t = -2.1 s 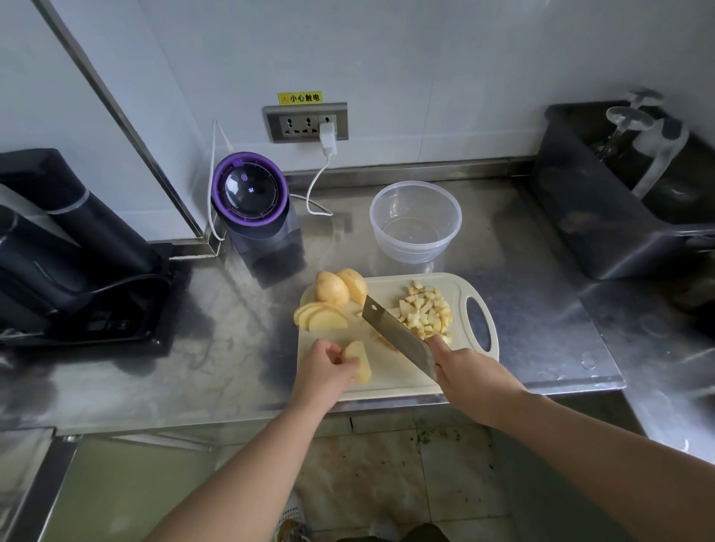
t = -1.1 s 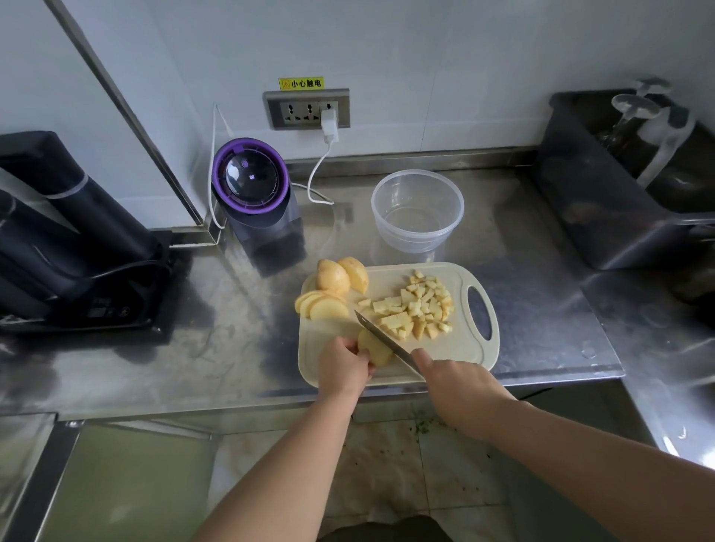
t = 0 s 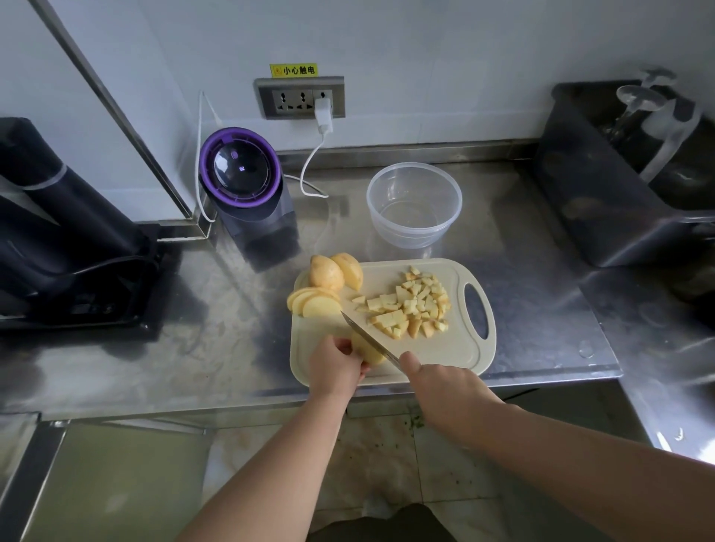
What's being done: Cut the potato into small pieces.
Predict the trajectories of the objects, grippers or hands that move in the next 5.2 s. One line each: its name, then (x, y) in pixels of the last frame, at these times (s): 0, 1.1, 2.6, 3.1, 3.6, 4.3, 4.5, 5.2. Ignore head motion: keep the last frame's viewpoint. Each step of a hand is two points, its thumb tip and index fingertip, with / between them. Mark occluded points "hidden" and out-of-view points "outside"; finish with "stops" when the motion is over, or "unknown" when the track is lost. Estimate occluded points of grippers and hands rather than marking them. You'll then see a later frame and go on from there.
steel kitchen knife: (377, 344) (370, 345) (366, 348) (383, 317) (410, 308) (392, 332) (387, 336) (375, 346)
left hand: (361, 348)/(361, 345) (358, 347)/(358, 347) (356, 348)/(357, 344) (347, 344)/(346, 333) (364, 345)/(382, 320) (376, 348)/(352, 329) (378, 351)/(357, 324) (360, 382)/(359, 370)
right hand: (426, 389)/(399, 353) (422, 388)/(395, 354) (410, 390)/(388, 355) (432, 358)/(414, 335) (447, 338)/(438, 321) (434, 364)/(416, 331) (435, 372)/(414, 344) (425, 387)/(400, 356)

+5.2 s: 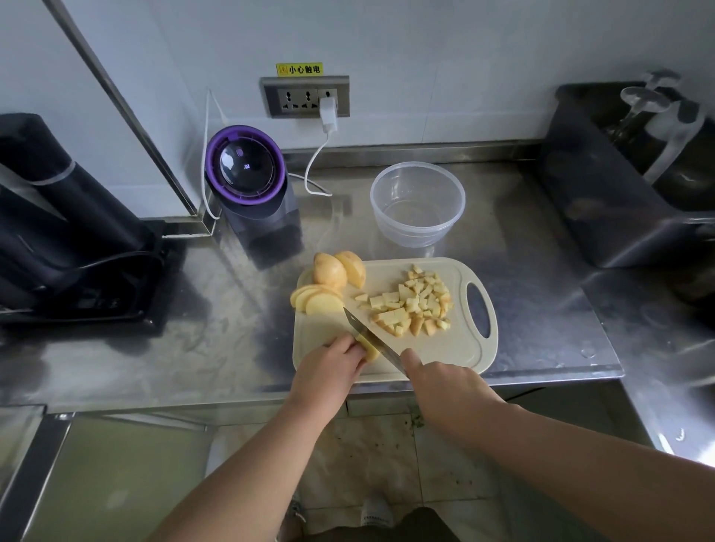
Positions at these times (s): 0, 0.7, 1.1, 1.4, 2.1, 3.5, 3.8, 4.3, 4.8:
steel kitchen knife: (378, 343) (379, 345) (376, 350) (372, 350) (381, 340) (374, 350) (391, 340) (376, 355) (399, 338)
stacked potato slices: (368, 348) (366, 349) (364, 346) (362, 352) (360, 354) (354, 352) (371, 350) (373, 332) hidden
left hand: (362, 379)/(361, 367) (351, 368)/(354, 359) (345, 377)/(354, 364) (341, 379)/(354, 364) (347, 377)/(353, 366) (351, 353)/(348, 348) (363, 353)/(358, 345) (308, 301)/(303, 276) (314, 302)/(303, 276)
right hand: (427, 384)/(402, 354) (431, 385)/(405, 360) (426, 390)/(402, 365) (428, 391)/(400, 365) (420, 378)/(405, 349) (416, 392)/(398, 363) (429, 373)/(418, 355) (427, 382)/(403, 358) (442, 367)/(425, 343)

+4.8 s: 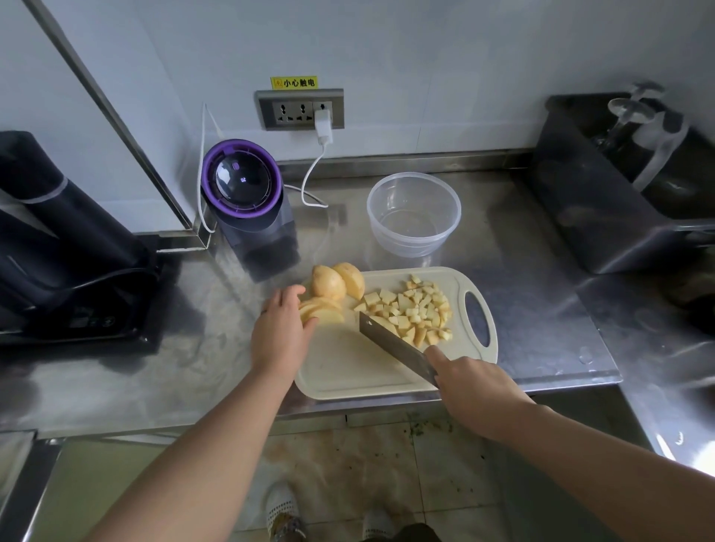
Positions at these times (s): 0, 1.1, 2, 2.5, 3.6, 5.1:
steel kitchen knife: (400, 350) (392, 347) (371, 349) (368, 353) (359, 349) (350, 352)
stacked potato slices: (325, 314) (327, 322) (351, 351) stops
left hand: (314, 316)/(302, 289) (323, 340)/(315, 330) (362, 365)/(335, 335) (338, 355)/(344, 354) stops
right hand: (444, 379)/(426, 355) (433, 379)/(418, 352) (410, 391)/(395, 365) (416, 397)/(391, 366) (410, 394)/(384, 365) (398, 399)/(376, 366)

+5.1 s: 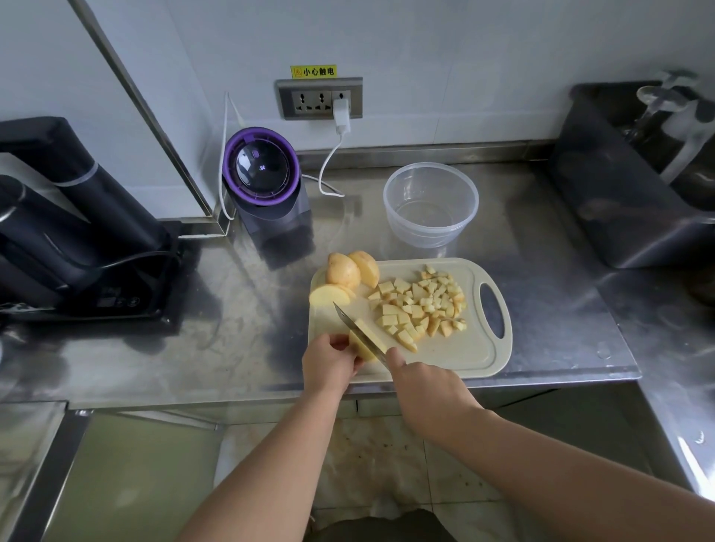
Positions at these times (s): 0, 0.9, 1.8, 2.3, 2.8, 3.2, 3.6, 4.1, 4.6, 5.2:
steel kitchen knife: (364, 338) (361, 342) (361, 344) (410, 291) (414, 300) (388, 333) (382, 340) (379, 341) (373, 345) (382, 332)
left hand: (355, 344)/(353, 338) (349, 346)/(350, 340) (348, 348)/(350, 341) (354, 344)/(378, 312) (369, 350)/(370, 316) (378, 353)/(352, 330) (373, 355)/(351, 340) (370, 362)/(368, 349) (354, 393)/(360, 375) (350, 384)/(359, 366)
right hand: (411, 385)/(389, 353) (405, 390)/(385, 356) (405, 391)/(384, 358) (450, 330)/(437, 298) (455, 335)/(444, 312) (433, 372)/(414, 349) (430, 378)/(407, 351) (433, 379)/(406, 352) (422, 391)/(397, 357) (425, 372)/(409, 349)

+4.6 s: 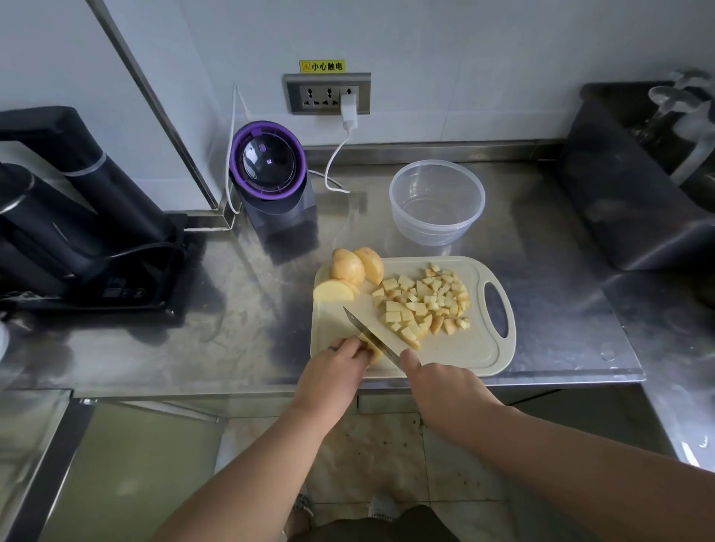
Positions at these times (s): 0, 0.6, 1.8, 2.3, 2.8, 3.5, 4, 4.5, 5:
steel kitchen knife: (377, 341) (385, 328) (387, 332) (366, 350) (362, 351) (389, 331) (424, 300) (407, 303) (396, 342)
stacked potato slices: (372, 351) (370, 352) (365, 352) (362, 358) (359, 359) (358, 353) (395, 341) hidden hidden
single potato slice: (333, 291) (333, 291) (333, 291) (333, 291) (333, 291) (333, 291) (333, 291) (333, 292) (332, 310)
left hand: (355, 388)/(362, 371) (352, 380)/(362, 362) (339, 388)/(358, 365) (329, 385)/(344, 372) (326, 383)/(342, 372) (353, 358)/(357, 339) (389, 325)/(385, 315) (327, 294)/(317, 262) (317, 306)/(320, 299)
right hand: (424, 388)/(400, 354) (428, 369)/(412, 346) (422, 370)/(409, 344) (422, 391)/(394, 363) (414, 394)/(388, 361) (430, 362)/(417, 342) (456, 323)/(454, 318) (441, 326)/(434, 317) (434, 356)/(422, 343)

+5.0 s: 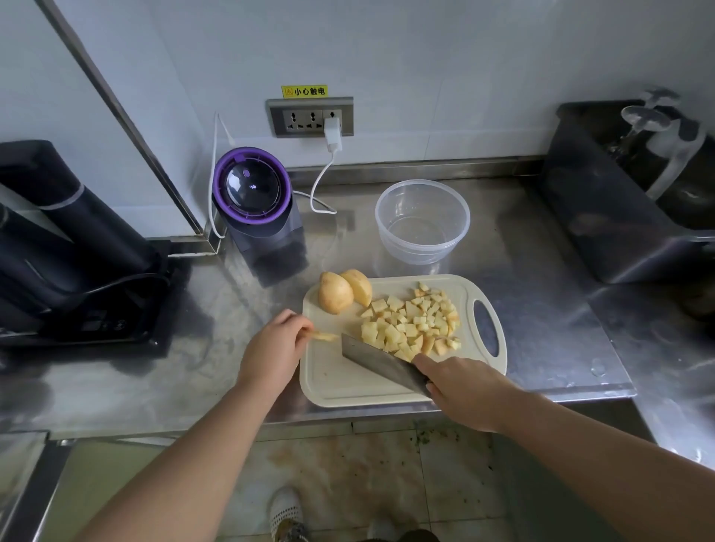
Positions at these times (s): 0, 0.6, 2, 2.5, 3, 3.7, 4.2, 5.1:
steel kitchen knife: (387, 367) (384, 357) (359, 359) (356, 357) (349, 355) (349, 353) (346, 352) (339, 346)
single potato slice: (321, 335) (337, 369) (342, 357) stops
left hand: (305, 332)/(309, 324) (318, 370)/(326, 359) (341, 364)/(335, 354) (327, 364)/(332, 353) stops
right hand: (426, 381)/(413, 367) (418, 382)/(408, 364) (408, 397)/(385, 369) (408, 401)/(385, 378) (407, 395)/(376, 361) (400, 397)/(377, 370) (398, 400)/(373, 371) (392, 392)/(366, 361)

